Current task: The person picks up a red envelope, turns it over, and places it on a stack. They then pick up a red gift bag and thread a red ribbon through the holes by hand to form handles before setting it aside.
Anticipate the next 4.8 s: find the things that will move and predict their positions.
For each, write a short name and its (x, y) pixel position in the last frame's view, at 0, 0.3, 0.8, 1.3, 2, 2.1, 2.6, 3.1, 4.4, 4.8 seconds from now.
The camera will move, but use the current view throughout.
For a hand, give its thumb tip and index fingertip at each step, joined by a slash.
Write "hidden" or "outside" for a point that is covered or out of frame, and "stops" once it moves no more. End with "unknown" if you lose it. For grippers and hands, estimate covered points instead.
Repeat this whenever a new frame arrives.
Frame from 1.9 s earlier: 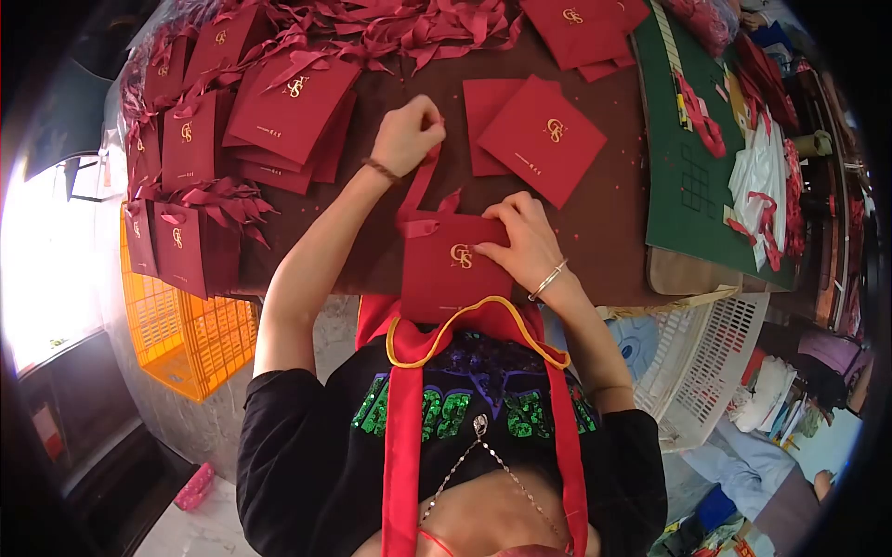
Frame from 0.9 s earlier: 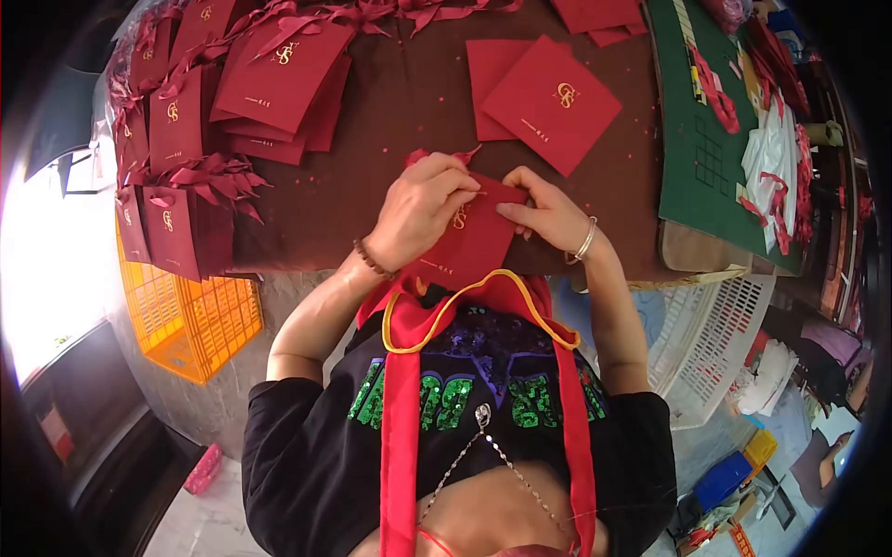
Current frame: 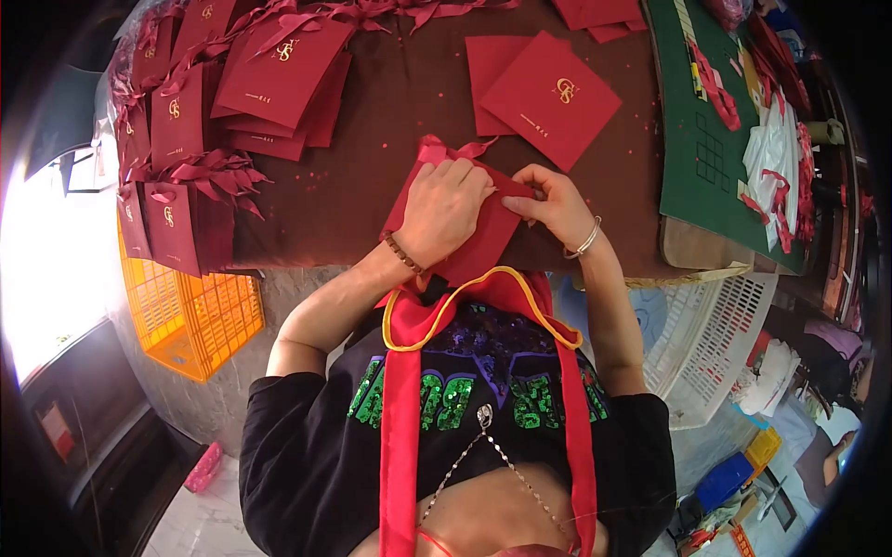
red gift bag with gold logo: (457, 223) (460, 229) (461, 227) (467, 215) (466, 228) (467, 229) (458, 241) (441, 241) (435, 239) (440, 229)
red satin ribbon: (435, 150) (425, 159) (426, 162) (439, 158) (427, 170) (420, 171) (404, 184) (419, 208) (432, 202) (446, 184)
left hand: (487, 188)/(481, 188) (485, 191)/(477, 191) (493, 198)/(486, 198) (481, 205)/(496, 191) (485, 204)/(495, 181) (482, 207)/(488, 187) (476, 205)/(474, 203) (466, 188)/(461, 187) (463, 146)/(461, 147) (419, 182)/(413, 166)
right hand: (503, 205)/(507, 192) (502, 205)/(503, 193) (507, 212)/(507, 199) (508, 205)/(508, 191) (498, 212)/(497, 198) (497, 215)/(496, 201) (482, 224)/(489, 208) (476, 214)/(484, 203) (475, 217)/(483, 208) (484, 208)/(491, 201)

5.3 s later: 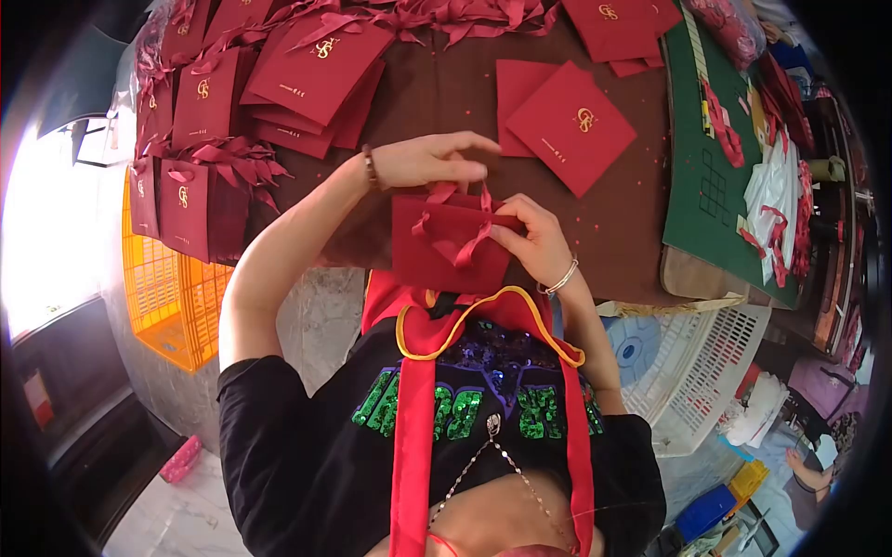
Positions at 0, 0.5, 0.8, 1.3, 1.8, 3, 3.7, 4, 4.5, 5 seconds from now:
red gift bag with gold logo: (449, 246) (451, 244) (481, 231) (518, 209) (503, 216) (488, 222) (506, 237) (503, 240) stops
red satin ribbon: (453, 230) (472, 156) (518, 147) (517, 121) (523, 140) (511, 147) (522, 162) stops
red satin ribbon: hidden hidden hidden hidden hidden hidden (425, 132) (435, 137) (459, 139) (464, 136)
left hand: (476, 179)/(494, 162) (481, 97)/(475, 115) (455, 81)/(477, 92) (474, 163)/(464, 133) (456, 53)/(461, 37) (402, 94)/(421, 73) (478, 182)/(485, 179) (492, 191)/(496, 182) (500, 196)/(502, 192) (497, 215)/(505, 210)
right hand: (491, 232)/(496, 222) (479, 241)/(494, 209) (514, 230)/(546, 197) (583, 189)/(600, 171) (544, 210)/(558, 196) (495, 203)/(505, 169) (523, 200)/(519, 190) (513, 205)/(509, 191) stops

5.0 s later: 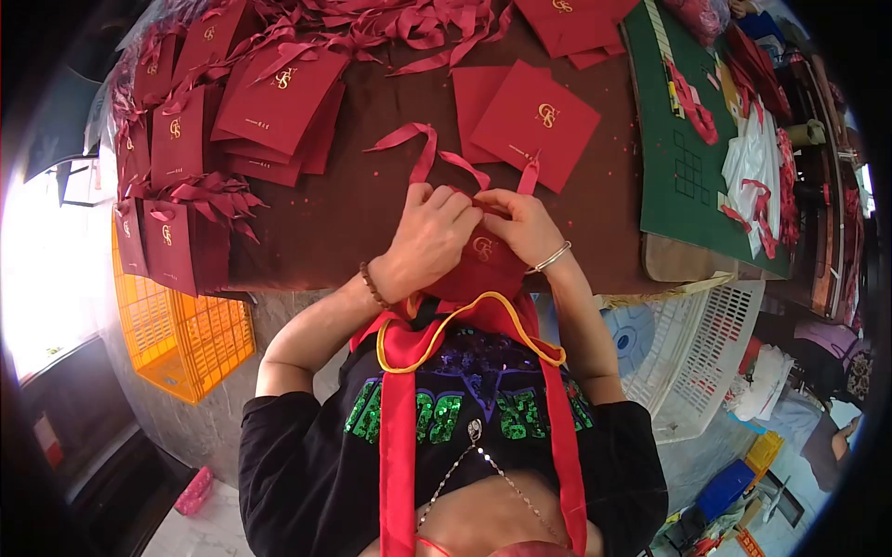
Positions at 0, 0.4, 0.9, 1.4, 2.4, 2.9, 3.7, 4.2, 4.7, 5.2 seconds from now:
red gift bag with gold logo: (474, 255) (462, 260) (446, 267) (453, 259) (467, 254) (472, 257) (472, 257) (477, 259) (473, 261) (471, 268)
red satin ribbon: (482, 175) (495, 187) (494, 202) (485, 176) (482, 185) (490, 191) (476, 186) (478, 187) (474, 189) (466, 173)
red satin ribbon: (424, 150) (430, 145) (416, 155) (420, 215) (366, 205) (372, 188) (430, 206) (420, 204) (416, 209) (404, 217)
left hand: (464, 224)/(472, 218) (455, 198)/(453, 196) (443, 237)/(436, 242) (445, 147)/(444, 146) (297, 202)/(307, 178) (284, 146)/(305, 130) (487, 241)/(486, 239) (499, 242)/(484, 241) (500, 240)/(486, 244) (498, 252)/(493, 238)
right hand: (483, 218)/(476, 199) (471, 230)/(475, 209) (454, 245)/(457, 227) (463, 227)/(465, 206) (514, 243)/(528, 223) (521, 243)/(523, 240) (505, 244)/(510, 234) (508, 248)/(513, 236) (509, 250)/(517, 235) (506, 256)/(512, 238)

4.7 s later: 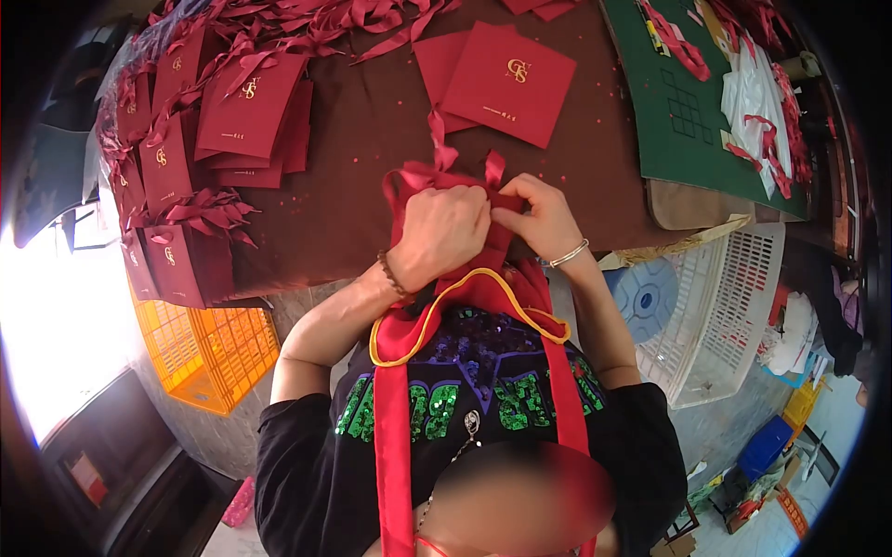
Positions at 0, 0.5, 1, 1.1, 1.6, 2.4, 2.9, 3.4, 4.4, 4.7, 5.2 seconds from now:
red gift bag with gold logo: (460, 230) (456, 237) (445, 243) (447, 244) (443, 243) (435, 244) (435, 242) (439, 239) (429, 242) (432, 245) (438, 242)
red satin ribbon: (449, 156) (434, 141) (435, 145) (436, 146) hidden hidden hidden (429, 175) hidden hidden (431, 174)
red satin ribbon: (392, 187) (377, 195) (432, 255) (435, 256) (423, 261) (419, 255) (417, 236) (413, 232) (435, 223) (423, 134) (430, 146)
left hand: (483, 204)/(470, 210) (480, 216)/(472, 202) (473, 200)/(476, 189) (475, 203)/(478, 195) (481, 196)/(484, 193) (465, 196)/(475, 170) (464, 145)/(467, 123) (418, 154)/(428, 142) (454, 149)/(459, 154) (421, 76)/(427, 89) (469, 92)/(459, 74)
right hand: (496, 213)/(503, 197) (492, 220)/(497, 200) (486, 226)/(493, 206) (483, 226)/(492, 207) (475, 226)/(486, 211) (463, 224)/(474, 210) (466, 225)/(480, 217) (473, 219)/(487, 211) (461, 233)/(467, 175) (466, 244)/(471, 174) (468, 238)/(473, 160)

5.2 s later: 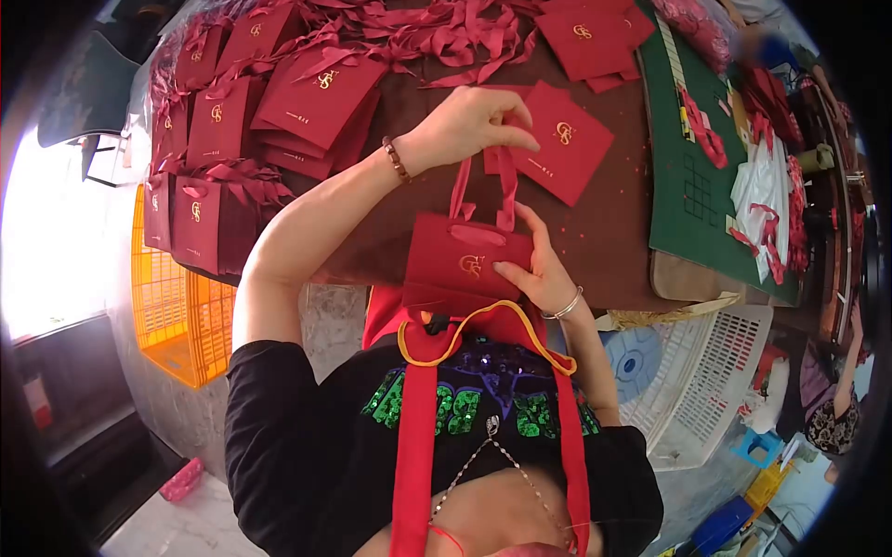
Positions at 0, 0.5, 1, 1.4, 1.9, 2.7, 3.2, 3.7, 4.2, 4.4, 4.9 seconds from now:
red gift bag with gold logo: (467, 267) (507, 219) (437, 194) (305, 81) (317, 85) stops
red gift bag with gold logo: (556, 142) (556, 142) (556, 142) (556, 142) (555, 141) (520, 209) (505, 257) (498, 264) stops
red satin ribbon: (474, 206) (558, 158) (498, 129) (411, 78) (335, 46) stops
red satin ribbon: (481, 181) (559, 183) (498, 164) (415, 93) (341, 44) stops
red satin ribbon: (463, 78) (463, 78) (463, 78) (463, 78) (479, 71) (433, 128) (434, 125) (440, 164) (443, 161) (452, 162) (452, 163)
left hand: (532, 144)/(526, 126) (473, 177)/(474, 128) (403, 195)/(408, 159) (325, 90)/(324, 62) (455, 98)/(465, 75) (422, 203)/(433, 188) (433, 208)/(435, 202) (490, 220)/(488, 215) (489, 222)/(484, 220) (494, 226)/(495, 219) (485, 227)/(491, 216)
right hand: (495, 269)/(514, 203) (543, 226)/(586, 190) (512, 194)/(531, 165) (531, 207)/(531, 193) (597, 153)/(609, 138) (550, 186)/(562, 170) (526, 226)/(528, 210) (514, 228)/(507, 217) (511, 233)/(506, 218) (515, 233)/(512, 217) (515, 232)/(514, 211)

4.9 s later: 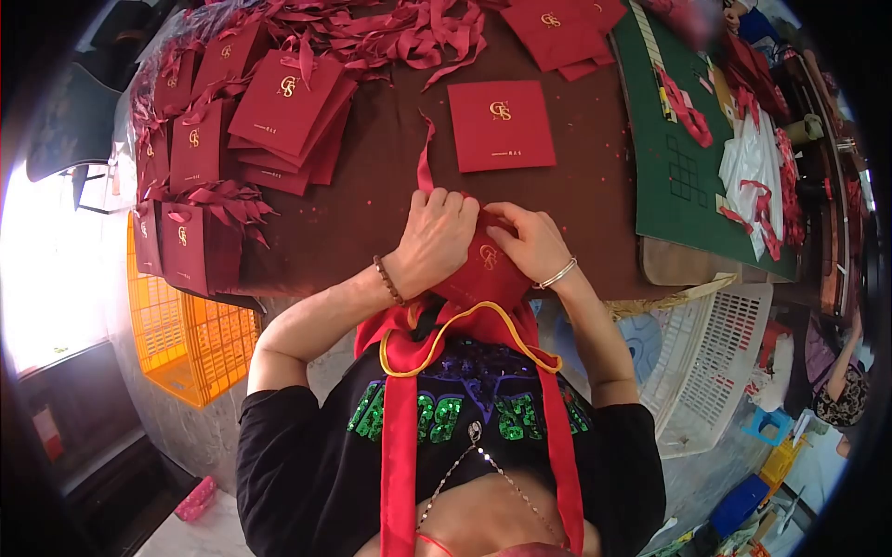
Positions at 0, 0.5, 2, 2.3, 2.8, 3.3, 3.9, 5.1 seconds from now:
red gift bag with gold logo: (479, 263) (479, 267) (458, 280) (467, 263) (470, 265) (471, 269) (477, 274) (475, 277)
red satin ribbon: (424, 167) (421, 181) (426, 238) (421, 207) (419, 207) (498, 210) (496, 204) (430, 249)
left hand: (460, 228)/(465, 217) (461, 236)/(463, 229) (480, 194)/(475, 200) (427, 152)/(412, 138) (428, 158)/(428, 155) (489, 214)/(486, 207) (482, 210)/(480, 208) (501, 256)/(490, 258)
right hand: (492, 231)/(489, 209) (491, 236)/(487, 215) (471, 268)/(472, 250) (485, 241)/(489, 220) (493, 243)/(506, 223) (493, 247)/(503, 226) (512, 264)/(516, 244) (514, 262)/(517, 252)

